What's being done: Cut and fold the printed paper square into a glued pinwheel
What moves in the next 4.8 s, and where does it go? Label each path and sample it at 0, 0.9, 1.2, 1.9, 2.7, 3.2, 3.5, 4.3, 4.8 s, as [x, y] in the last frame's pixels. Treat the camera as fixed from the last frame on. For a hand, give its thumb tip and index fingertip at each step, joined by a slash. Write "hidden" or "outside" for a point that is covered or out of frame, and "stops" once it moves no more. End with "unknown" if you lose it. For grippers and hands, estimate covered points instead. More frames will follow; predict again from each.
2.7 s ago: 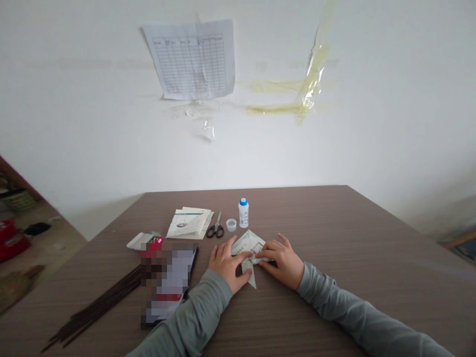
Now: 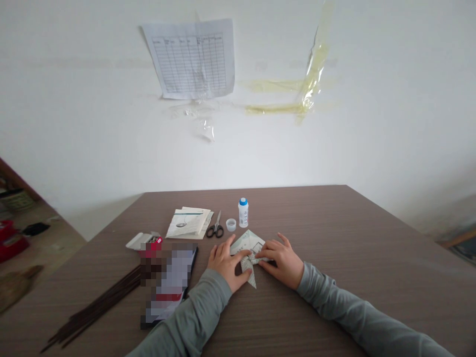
left hand: [243, 270]/[247, 254] [241, 270]/[246, 256] [241, 270]/[247, 256] [243, 270]/[248, 255] [240, 269]/[244, 251] [234, 265]/[244, 248] [231, 262]/[243, 244] [245, 268]/[249, 256] [246, 268]/[249, 255]
right hand: [259, 262]/[252, 261] [258, 262]/[251, 261] [258, 261]/[252, 261] [259, 261]/[252, 261] [258, 260]/[252, 262] [266, 252]/[253, 253] [265, 258]/[250, 257] [261, 264]/[253, 259] [260, 264]/[250, 257]

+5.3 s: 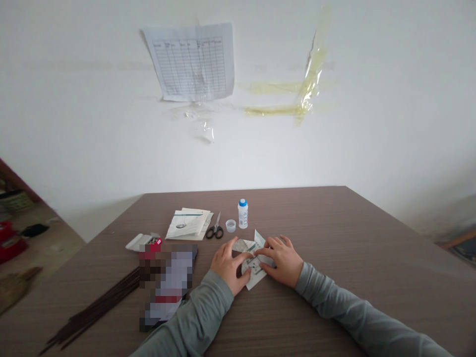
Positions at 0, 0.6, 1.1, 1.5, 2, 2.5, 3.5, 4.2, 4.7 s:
white glue bottle with blue top: [243, 214] [243, 214] [243, 214] [243, 214] [243, 214] [241, 214] [268, 223] [270, 225] [275, 226]
left hand: [244, 269]/[250, 258] [243, 269]/[248, 255] [243, 269]/[245, 254] [242, 269]/[244, 254] [238, 269]/[237, 253] [237, 269]/[237, 250] [234, 269]/[237, 251] [240, 270]/[240, 253] [242, 272]/[241, 253]
right hand: [260, 264]/[252, 257] [260, 264]/[253, 257] [261, 264]/[253, 257] [262, 261]/[255, 257] [259, 233]/[245, 225] [254, 225]/[234, 219] [280, 233]/[260, 226] [281, 231]/[261, 226] [282, 224]/[267, 219]

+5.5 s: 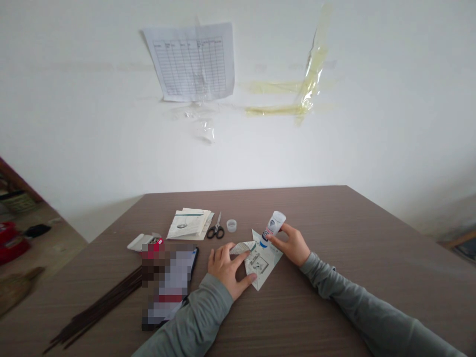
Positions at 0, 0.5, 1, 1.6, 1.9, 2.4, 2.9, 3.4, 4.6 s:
white glue bottle with blue top: [272, 229] [262, 237] [261, 238] [260, 238] [261, 238] [262, 238] [266, 234] [278, 225] [275, 221]
right hand: [263, 233]/[266, 234] [256, 244]/[258, 243] [254, 247]/[255, 244] [255, 246]/[254, 242] [256, 246]/[254, 242] [256, 247]/[254, 242] [258, 241]/[260, 237] [268, 230]/[267, 224] [276, 227]/[269, 221]

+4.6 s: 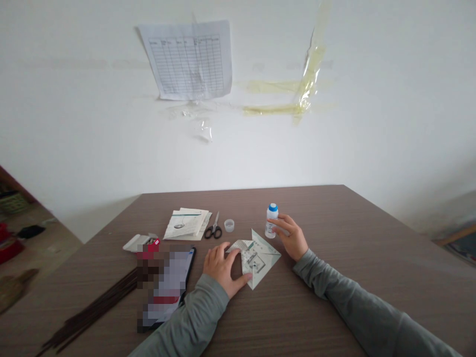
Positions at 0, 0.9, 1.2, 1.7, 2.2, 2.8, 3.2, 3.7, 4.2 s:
white glue bottle with blue top: [271, 221] [271, 224] [261, 218] [243, 214] stops
right hand: [273, 227]/[265, 221] [266, 230]/[271, 218] [257, 224]/[260, 214] [238, 221]/[242, 212] [241, 224]/[242, 212] [258, 246]/[260, 243] [256, 271]/[255, 269] [253, 281]/[255, 268] [254, 279]/[256, 267]

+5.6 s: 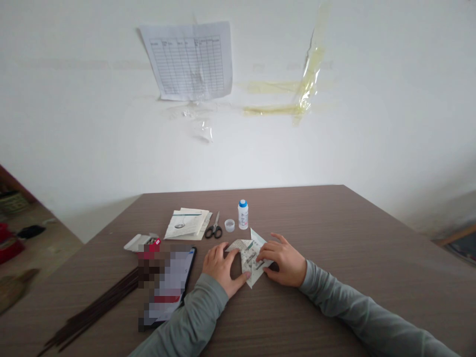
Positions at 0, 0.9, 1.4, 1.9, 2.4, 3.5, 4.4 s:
left hand: [241, 271]/[237, 251] [240, 270]/[238, 251] [240, 270]/[238, 251] [242, 269]/[238, 251] [243, 271]/[238, 252] [243, 271]/[249, 251] [243, 271]/[250, 254]
right hand: [264, 269]/[254, 265] [259, 269]/[255, 266] [268, 263]/[252, 265] [259, 263]/[258, 269] [260, 258]/[259, 263] [257, 256]/[254, 260] [259, 262]/[254, 260]

